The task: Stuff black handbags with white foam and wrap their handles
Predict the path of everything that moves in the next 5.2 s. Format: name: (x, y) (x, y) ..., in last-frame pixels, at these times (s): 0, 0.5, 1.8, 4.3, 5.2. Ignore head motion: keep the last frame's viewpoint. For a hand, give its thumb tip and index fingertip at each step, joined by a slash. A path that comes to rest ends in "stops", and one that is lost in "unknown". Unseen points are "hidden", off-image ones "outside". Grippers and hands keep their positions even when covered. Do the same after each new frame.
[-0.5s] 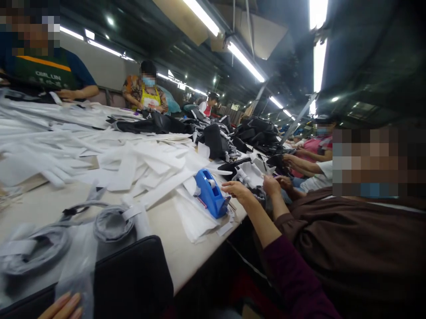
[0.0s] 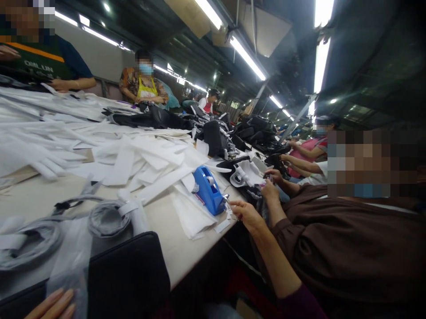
translucent plastic strip: hidden (56, 309) outside (48, 278) (48, 278)
right hand: (232, 207)/(231, 206) (219, 213)/(220, 218) (32, 284)/(32, 294) (113, 181)/(119, 183) (30, 173)/(26, 179)

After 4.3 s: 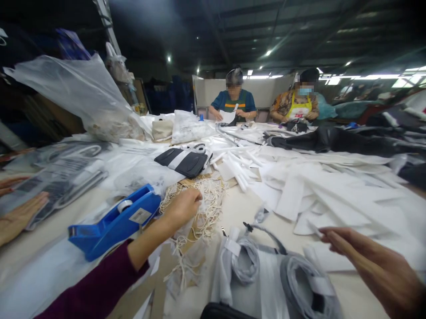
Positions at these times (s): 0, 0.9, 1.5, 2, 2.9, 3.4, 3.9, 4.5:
hang tag with string loop: hidden hidden (200, 175) (270, 215) (327, 210) (276, 221) (271, 222) (284, 227)
left hand: (198, 204)/(202, 205) (207, 197)/(207, 197) (204, 150)/(196, 151) (287, 171)/(286, 146) (314, 191)/(320, 177) (272, 240)/(273, 247) (271, 240)/(270, 241) (284, 233)/(279, 231)
right hand: (325, 229)/(318, 227) (280, 204)/(272, 204) (274, 202)/(264, 201) (258, 179)/(248, 179) (343, 200)/(328, 198) (291, 227)/(292, 229) (284, 242)/(275, 241) (304, 223)/(290, 214)

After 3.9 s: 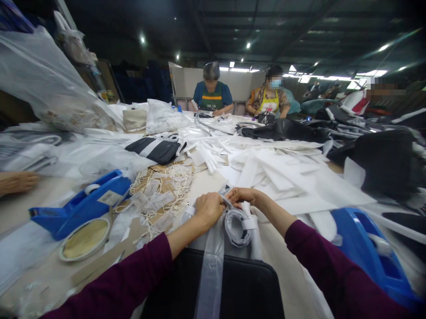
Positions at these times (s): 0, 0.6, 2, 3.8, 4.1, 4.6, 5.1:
hang tag with string loop: (224, 193) (228, 193) (235, 187) (222, 184) (225, 181) (229, 180) (231, 179)
left hand: (223, 206)/(223, 208) (227, 197)/(224, 196) (225, 183)/(231, 182) (220, 188)/(220, 185) (221, 184)/(222, 181) (228, 183)/(228, 180) (233, 177)/(233, 181)
right hand: (232, 206)/(227, 207) (242, 189)/(235, 185) (238, 194)/(232, 195) (224, 185)/(231, 182) (226, 179)/(230, 183) (231, 176)/(235, 181) (234, 174)/(236, 177)

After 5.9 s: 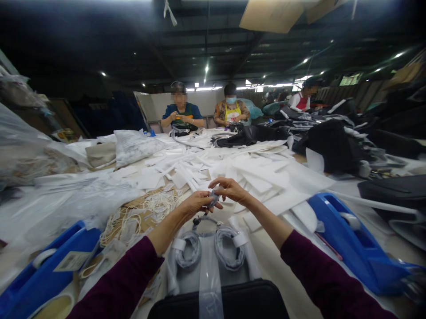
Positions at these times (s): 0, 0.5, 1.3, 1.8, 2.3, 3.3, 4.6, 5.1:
hang tag with string loop: (214, 198) (214, 198) (217, 194) (219, 195) (215, 196) (209, 193) (208, 195) (195, 216)
left hand: (216, 198)/(218, 201) (215, 197)/(216, 201) (222, 198)/(218, 203) (225, 197)/(220, 203) (219, 200)/(215, 202) (210, 193)/(207, 197) (206, 189)/(209, 185) (148, 265)/(153, 243)
right hand: (215, 193)/(211, 188) (219, 193)/(217, 194) (412, 240)/(401, 239) outside (388, 269)/(393, 277) (213, 197)/(216, 200) (211, 190)/(212, 180) (283, 266)/(260, 246)

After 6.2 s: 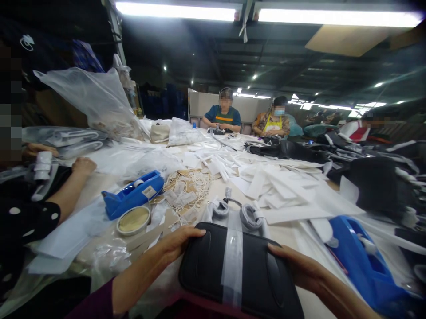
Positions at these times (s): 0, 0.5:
left hand: (206, 234)/(209, 237) (199, 249)/(204, 227)
right hand: (269, 248)/(257, 250) (271, 263)/(256, 238)

